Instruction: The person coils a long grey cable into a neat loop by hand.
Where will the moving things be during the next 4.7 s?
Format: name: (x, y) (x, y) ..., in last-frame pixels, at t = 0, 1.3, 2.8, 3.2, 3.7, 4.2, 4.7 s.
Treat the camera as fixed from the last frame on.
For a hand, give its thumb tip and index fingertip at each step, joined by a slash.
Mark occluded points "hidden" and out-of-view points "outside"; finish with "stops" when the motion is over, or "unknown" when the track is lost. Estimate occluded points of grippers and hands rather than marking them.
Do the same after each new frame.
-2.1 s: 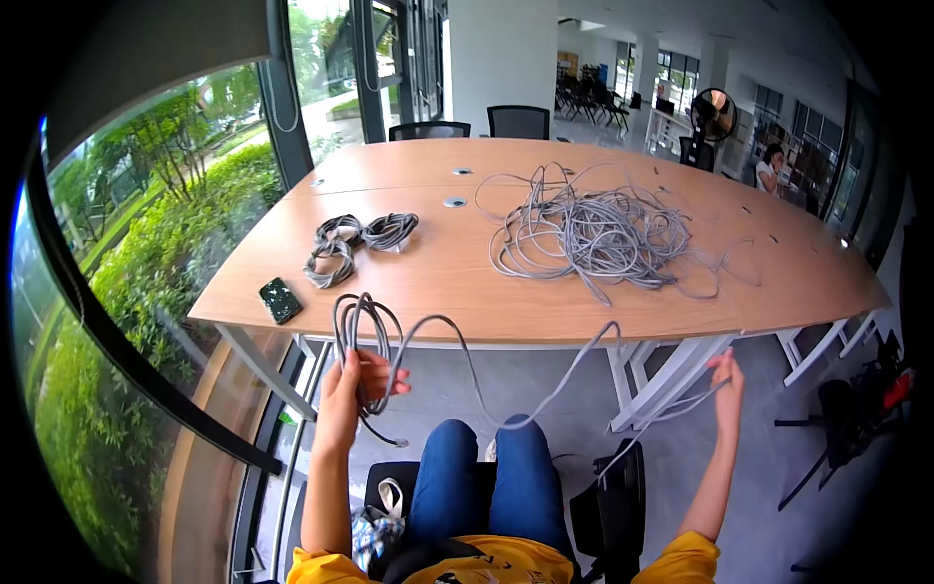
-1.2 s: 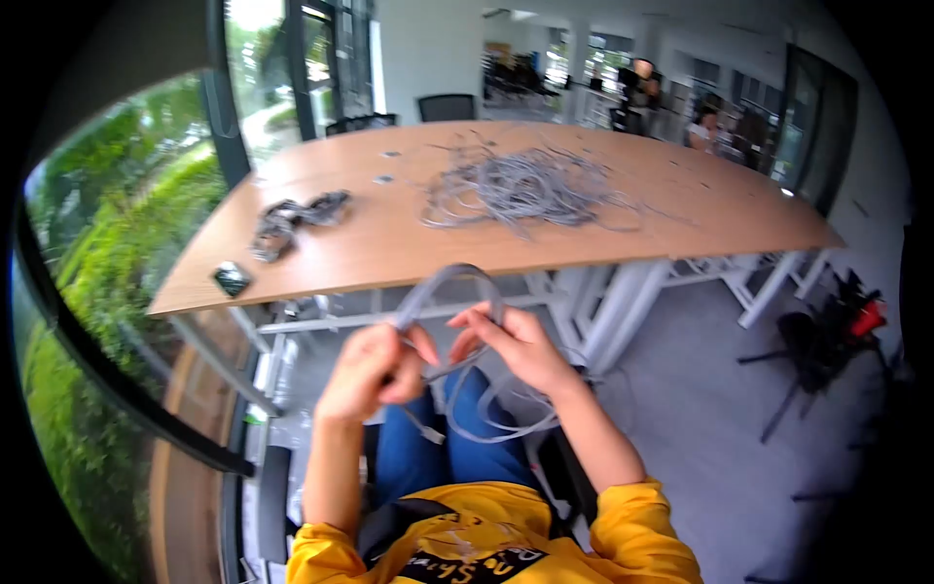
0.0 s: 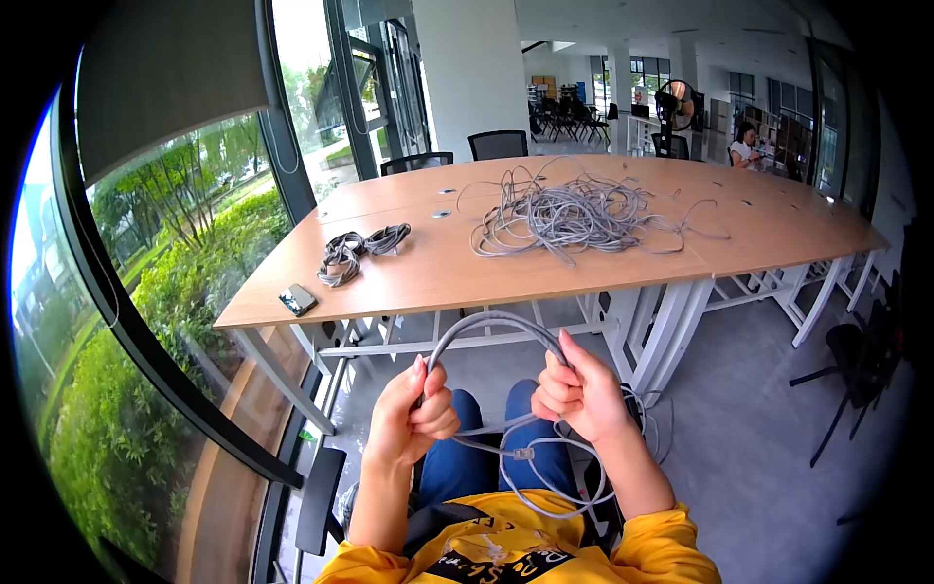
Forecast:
long grey cable: (493, 358) (456, 357) (435, 333) (430, 324) (390, 331) (400, 317) (431, 312)
left hand: (413, 360)/(424, 396) (376, 350)/(383, 386) (365, 336)/(399, 298) (372, 362)/(408, 322) (318, 342)/(346, 295) (370, 341)/(377, 296) (449, 327)/(462, 348)
right hand: (572, 330)/(578, 380) (502, 361)/(512, 357) (496, 343)/(505, 367) (490, 340)/(496, 358) (519, 361)/(513, 379) (516, 347)/(519, 326) (495, 396)/(492, 392)

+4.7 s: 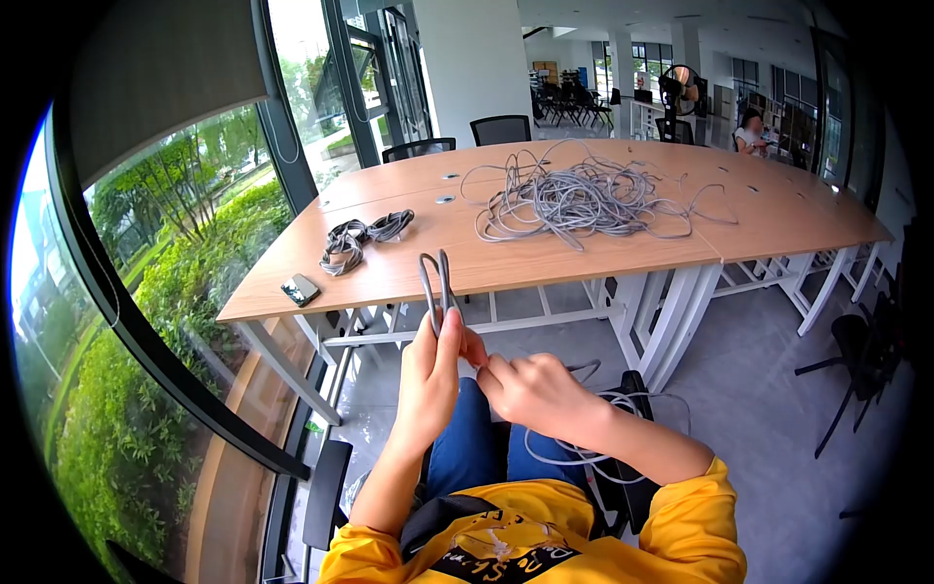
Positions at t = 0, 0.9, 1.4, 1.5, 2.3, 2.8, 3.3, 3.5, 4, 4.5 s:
long grey cable: (438, 299) (489, 361) (500, 368) (493, 373) (495, 336) (499, 334) (501, 346) (505, 379) (490, 322) (472, 335)
left hand: (457, 315)/(471, 336) (455, 331)/(472, 365) (440, 349)/(444, 394) (431, 348)/(433, 394) (441, 293)/(464, 322) (450, 290)/(463, 326) (447, 306)/(460, 345) (447, 342)/(458, 386) (437, 284)/(457, 320) (396, 300)/(419, 320)
right hand: (505, 386)/(502, 382) (492, 346)/(496, 328) (504, 346)/(518, 318) (502, 346)/(512, 328) (524, 279)/(525, 315) (529, 275)/(526, 310) (531, 293)/(532, 329) (539, 329)/(536, 366) (516, 266)/(518, 304) (522, 320)/(497, 339)

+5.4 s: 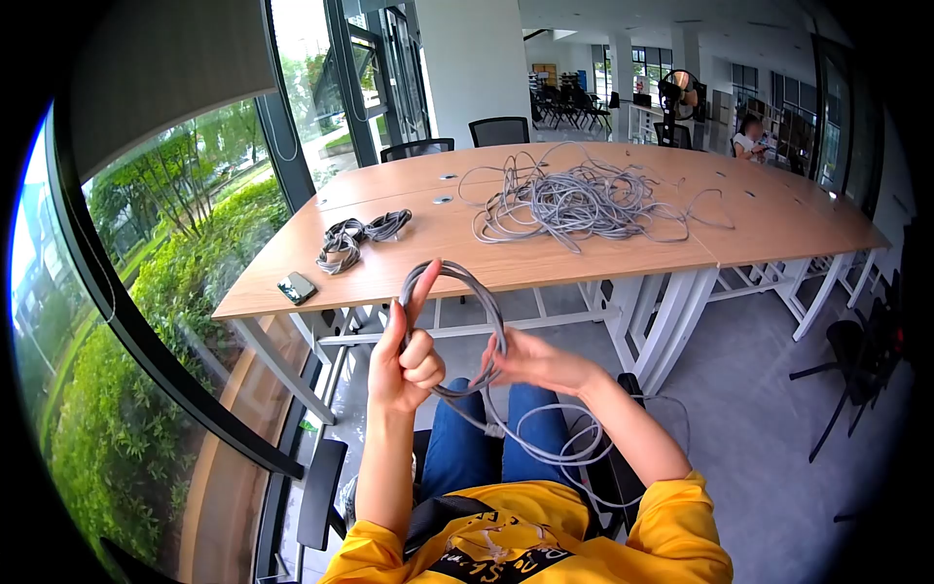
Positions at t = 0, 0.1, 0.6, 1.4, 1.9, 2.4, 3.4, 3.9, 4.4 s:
long grey cable: (452, 324) (450, 326) (482, 438) (405, 336) (454, 319) (470, 359) (493, 357) (494, 361) (488, 355)
left hand: (388, 304)/(432, 274) (379, 303)/(427, 272) (397, 458)/(475, 422) (364, 355)/(388, 305) (485, 337)/(489, 360) (444, 330)/(446, 370) (427, 333)/(453, 351) (422, 333)/(449, 350) (436, 328)/(460, 354)
right hand: (502, 343)/(492, 357) (495, 371)/(485, 378) (524, 400)/(501, 386) (524, 348)/(526, 336) (499, 405)/(498, 398) (503, 344)/(517, 336) (517, 322)/(505, 345) (539, 295)/(529, 344) (538, 295)/(505, 313)

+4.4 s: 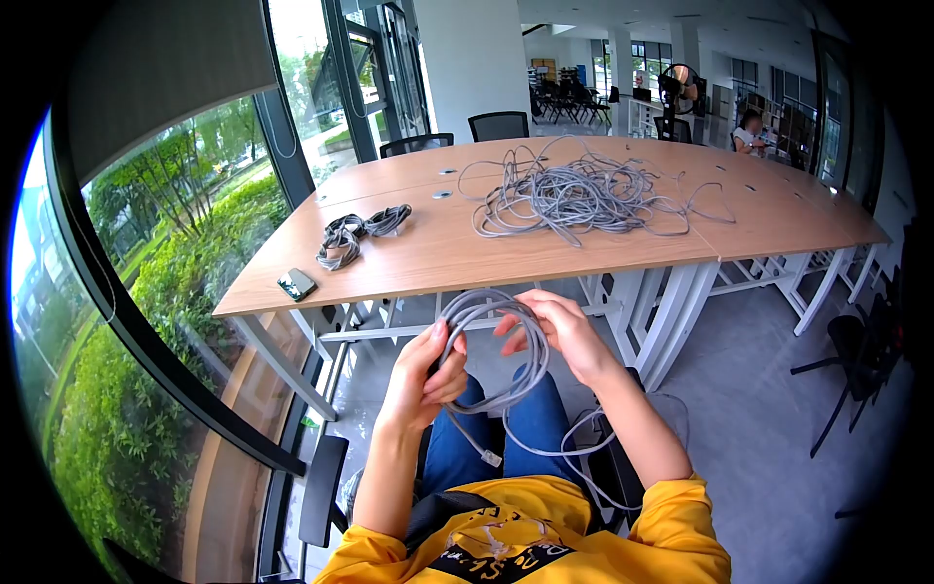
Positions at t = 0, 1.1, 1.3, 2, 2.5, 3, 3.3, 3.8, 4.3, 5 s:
long grey cable: (489, 349) (487, 349) (489, 353) (493, 349) (483, 335) (488, 336) (486, 340) (492, 344) (511, 350) (512, 360)
left hand: (436, 322)/(460, 348) (424, 314)/(450, 353) (421, 315)/(452, 360) (430, 323)/(459, 357) (409, 308)/(434, 337) (399, 305)/(425, 363) (405, 302)/(430, 357) (417, 307)/(424, 368) (448, 325)/(469, 383) (454, 346)/(462, 400)
right hand: (539, 288)/(506, 306) (525, 287)/(526, 336) (525, 297)/(539, 340) (527, 288)/(525, 333) (539, 283)/(520, 326) (536, 282)/(524, 325) (529, 297)/(524, 311) (515, 301)/(520, 296) (538, 271)/(549, 311) (561, 275)/(556, 310)

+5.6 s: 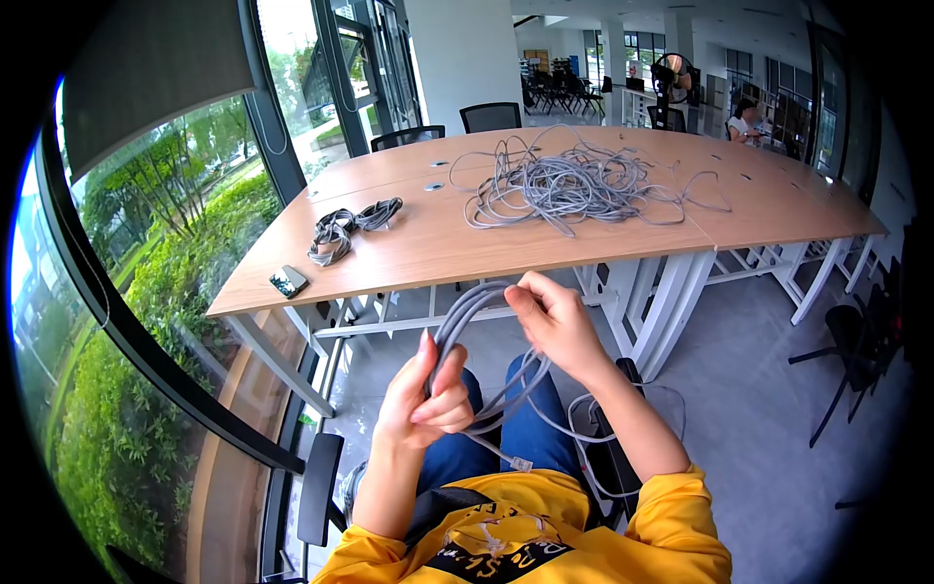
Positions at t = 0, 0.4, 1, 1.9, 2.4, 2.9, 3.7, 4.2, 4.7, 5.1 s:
long grey cable: (489, 353) (401, 324) (358, 315) (473, 356) (490, 359) (464, 349) (464, 348) (355, 295) (315, 266) (313, 271)
left hand: (416, 331)/(432, 387) (307, 323)/(350, 269) (309, 310)/(341, 270) (434, 315)/(458, 356) (425, 324)/(419, 377) (382, 318)/(392, 380) (395, 328)/(403, 368) (295, 320)/(337, 347) (262, 269)/(294, 281) (263, 276)/(296, 291)
right hand: (505, 295)/(521, 312) (503, 350)/(477, 364) (512, 350)/(514, 338) (457, 343)/(476, 321) (488, 271)/(508, 271) (480, 320)/(496, 277) (501, 274)/(476, 309) (358, 256)/(370, 223) (603, 473)/(595, 410) (595, 447)/(598, 415)

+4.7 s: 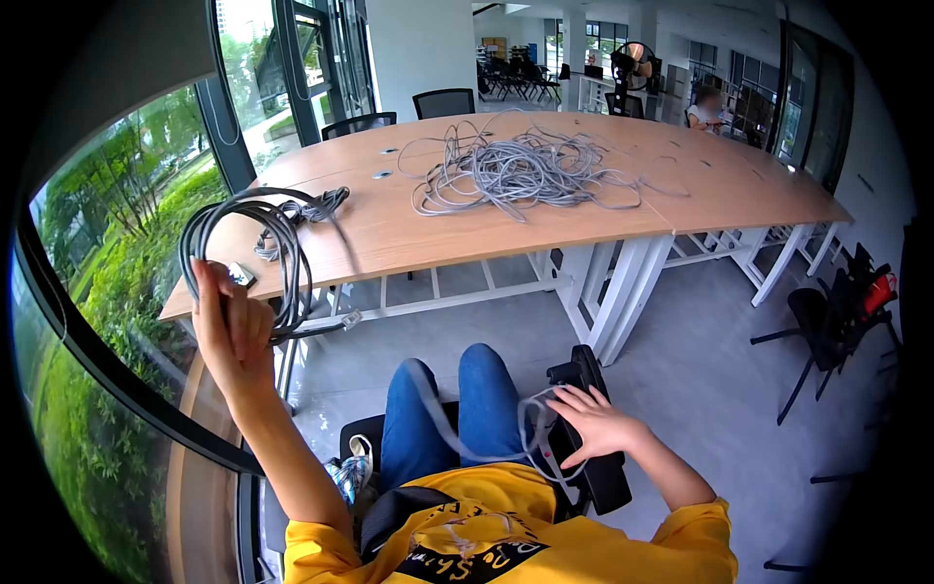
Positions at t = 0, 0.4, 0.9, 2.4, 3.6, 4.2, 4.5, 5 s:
long grey cable: (245, 266) (249, 270) (238, 266) (465, 345) (448, 350) (468, 322) (473, 313) (464, 319)
left hand: (192, 272)/(224, 283) (193, 280)/(226, 294) (182, 274)/(213, 285) (418, 328)/(425, 371) (404, 357)/(425, 351) (447, 364)/(402, 301) (436, 353)/(408, 308) (418, 340)/(420, 346)
right hand: (566, 464)/(553, 400) (556, 438)/(557, 405) (523, 411)/(526, 404) (518, 322)/(534, 237) (501, 267)/(500, 321) (533, 243)/(521, 297) (535, 237)/(516, 291) (500, 256)/(496, 305)

